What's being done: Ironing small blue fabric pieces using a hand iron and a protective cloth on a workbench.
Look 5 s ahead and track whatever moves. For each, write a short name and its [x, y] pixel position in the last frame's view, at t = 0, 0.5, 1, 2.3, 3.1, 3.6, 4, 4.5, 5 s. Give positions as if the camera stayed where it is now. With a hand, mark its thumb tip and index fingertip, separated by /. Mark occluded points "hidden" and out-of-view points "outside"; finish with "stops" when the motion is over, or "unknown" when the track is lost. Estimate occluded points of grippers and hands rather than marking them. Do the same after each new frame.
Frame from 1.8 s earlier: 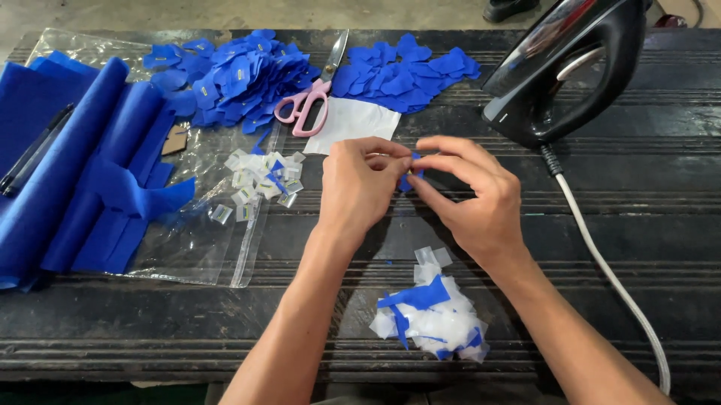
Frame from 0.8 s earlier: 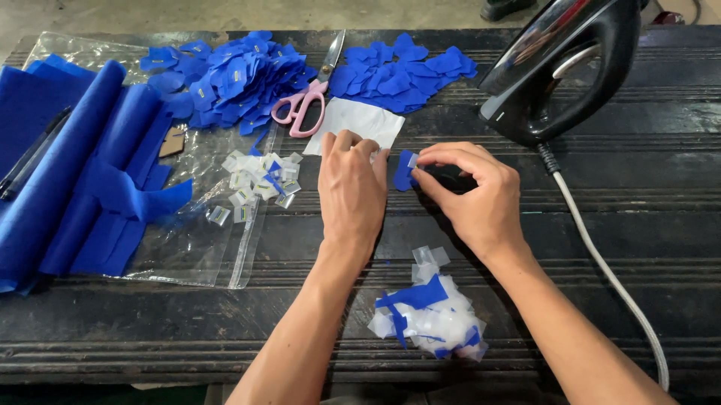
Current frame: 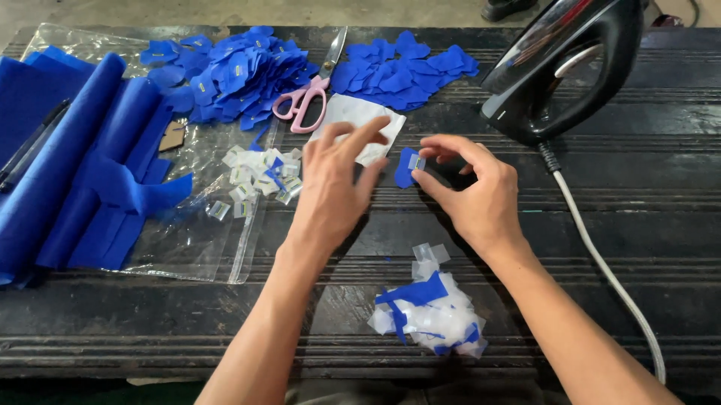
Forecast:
white protective cloth: [358, 124] [358, 124] [358, 124] [358, 124] [358, 124] [358, 124] [358, 124] [362, 125] [396, 151]
left hand: [383, 164]/[387, 116] [408, 182]/[402, 111] [405, 175]/[389, 107] [408, 181]/[392, 112] [406, 181]/[392, 111] [406, 180]/[390, 111] [384, 176]/[370, 107] [355, 165]/[359, 128] [401, 178]/[407, 169]
right hand: [412, 173]/[422, 145] [410, 170]/[415, 147] [409, 173]/[412, 148] [408, 172]/[411, 152] [408, 172]/[413, 149] [410, 173]/[415, 149] [411, 175]/[414, 150] [417, 162]/[422, 145] [438, 141]/[415, 138]

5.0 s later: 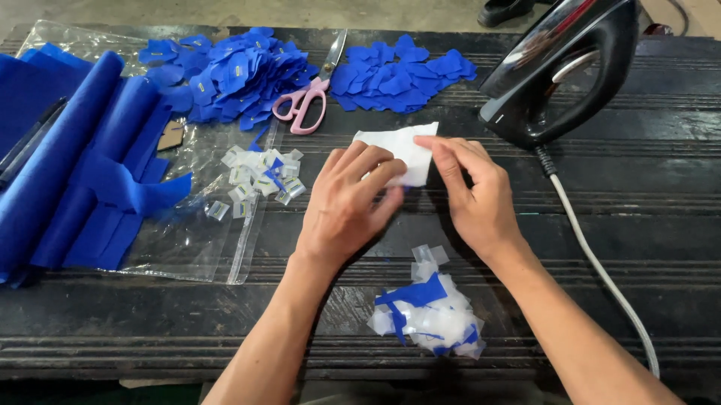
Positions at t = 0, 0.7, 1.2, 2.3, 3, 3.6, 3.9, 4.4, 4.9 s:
black clothes iron: [562, 72] [562, 72] [562, 72] [559, 53] [495, 156] [508, 188] [512, 193] [517, 191] [510, 190]
white protective cloth: [399, 153] [407, 161] [402, 167] stops
left hand: [401, 180]/[407, 171] [372, 163]/[369, 157] stops
right hand: [438, 144]/[416, 140] [454, 140]/[433, 141] [423, 177]/[427, 163] [593, 61]/[596, 71] [464, 104]/[512, 124] [479, 153]/[525, 158] [477, 169]/[528, 171] [484, 165]/[531, 154] [475, 171]/[522, 168]

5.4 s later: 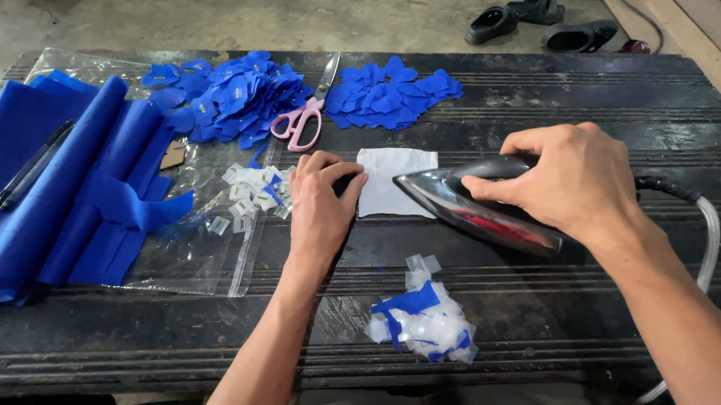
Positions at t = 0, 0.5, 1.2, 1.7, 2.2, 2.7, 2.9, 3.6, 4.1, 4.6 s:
black clothes iron: [496, 200] [501, 196] [521, 69] [521, 77] [525, 82] [530, 78] [527, 93] stops
white protective cloth: [394, 181] [394, 181] [394, 181] [394, 181] [394, 181] [394, 181] [394, 181] [400, 174] [397, 170] [393, 140]
left hand: [366, 177]/[363, 170] [365, 177]/[363, 170] [366, 176]/[362, 170] [364, 176]/[361, 172] [363, 176]/[362, 173] [421, 212]/[401, 169] [412, 228]/[410, 170] [397, 196]/[393, 194] [390, 184]/[387, 187] [362, 166]/[366, 156]
right hand: [464, 181]/[507, 173] [479, 156]/[512, 157] [563, 60]/[560, 76] [562, 74]/[556, 90] [572, 76]/[563, 90] [567, 96]/[577, 120] [522, 140]/[542, 141] [452, 171]/[450, 162] [414, 194]/[408, 196] [411, 194]/[407, 195]

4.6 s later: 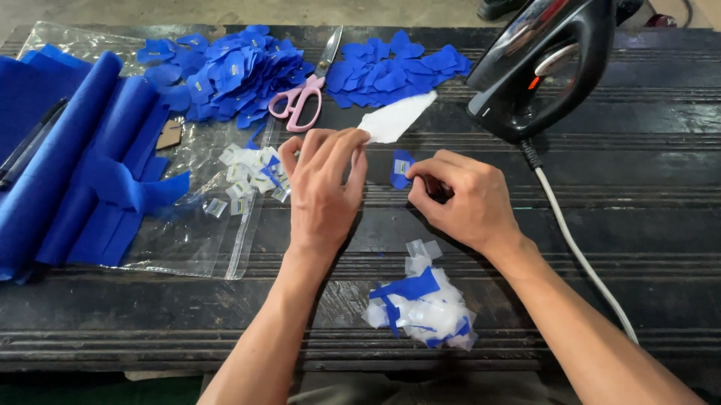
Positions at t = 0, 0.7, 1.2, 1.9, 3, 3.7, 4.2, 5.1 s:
white protective cloth: [397, 118] [349, 122] stops
clear label transfer film: [401, 166] [401, 166] [401, 166] [404, 168] [402, 170] [417, 219] [422, 252] [422, 252]
left hand: [363, 146]/[367, 136] [342, 157]/[339, 145] [399, 180]/[401, 153] [391, 182]/[395, 161] [394, 183]/[395, 163] [393, 183]/[397, 165] [392, 184]/[394, 168] [398, 180]/[390, 173]
right hand: [415, 176]/[410, 177] [417, 175]/[409, 178] [409, 165]/[413, 161] [405, 173]/[409, 161] [407, 168]/[407, 160] [417, 214]/[426, 207] [427, 177]/[423, 162] [402, 161]/[406, 151]

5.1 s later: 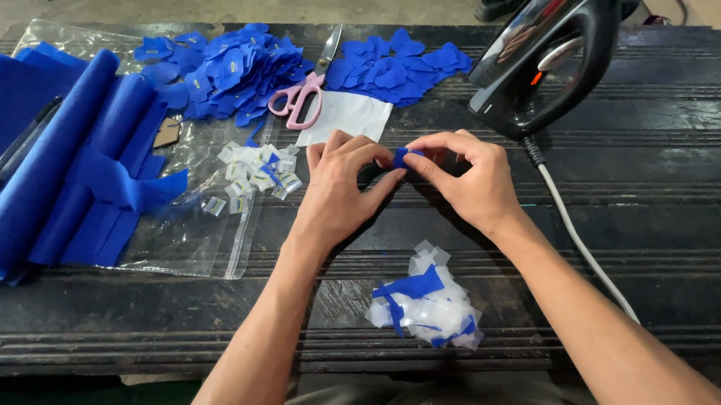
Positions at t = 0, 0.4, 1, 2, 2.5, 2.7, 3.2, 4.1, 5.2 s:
small blue fabric piece: [403, 158] [410, 153] [412, 156] [415, 161] [417, 163] [416, 164] [410, 158] [246, 62] [246, 62]
left hand: [401, 176]/[392, 169] [401, 177]/[396, 175] [400, 177]/[396, 178] [398, 177]/[395, 178] [397, 176]/[394, 177] [399, 177]/[393, 179] [394, 169]/[390, 170] [292, 95]/[301, 94] [375, 145]/[380, 143]
right hand: [405, 156]/[409, 146] [406, 169]/[412, 127] [405, 173]/[419, 111] [408, 175]/[416, 133] [406, 174]/[414, 136] [406, 172]/[414, 139] [431, 130]/[419, 127] [421, 143]/[412, 143] [396, 118]/[402, 97]

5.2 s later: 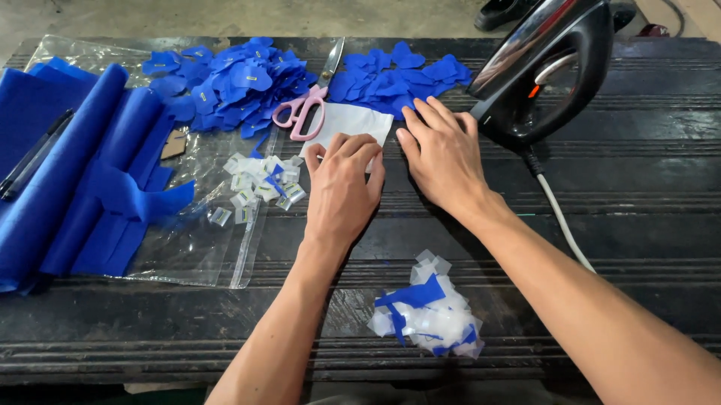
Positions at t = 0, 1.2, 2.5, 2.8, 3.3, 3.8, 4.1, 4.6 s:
small blue fabric piece: [408, 110] [402, 173] [403, 174] [403, 175] [403, 174] [402, 175] [402, 175] [402, 182]
clear label transfer film: hidden hidden hidden hidden hidden hidden [277, 145] [411, 177]
left hand: [377, 157]/[382, 156] [376, 158]/[383, 155] [350, 153]/[362, 145] [351, 157]/[361, 151] [310, 163]/[316, 150] [259, 175]/[248, 169] [287, 147]/[276, 143] [419, 186]/[412, 170]
right hand: [398, 131]/[403, 110] [410, 185]/[412, 184] [412, 183]/[413, 178] [409, 186]/[412, 185] [414, 178]/[417, 177] [414, 179]/[415, 180] [412, 179]/[414, 177] [419, 175]/[420, 174]

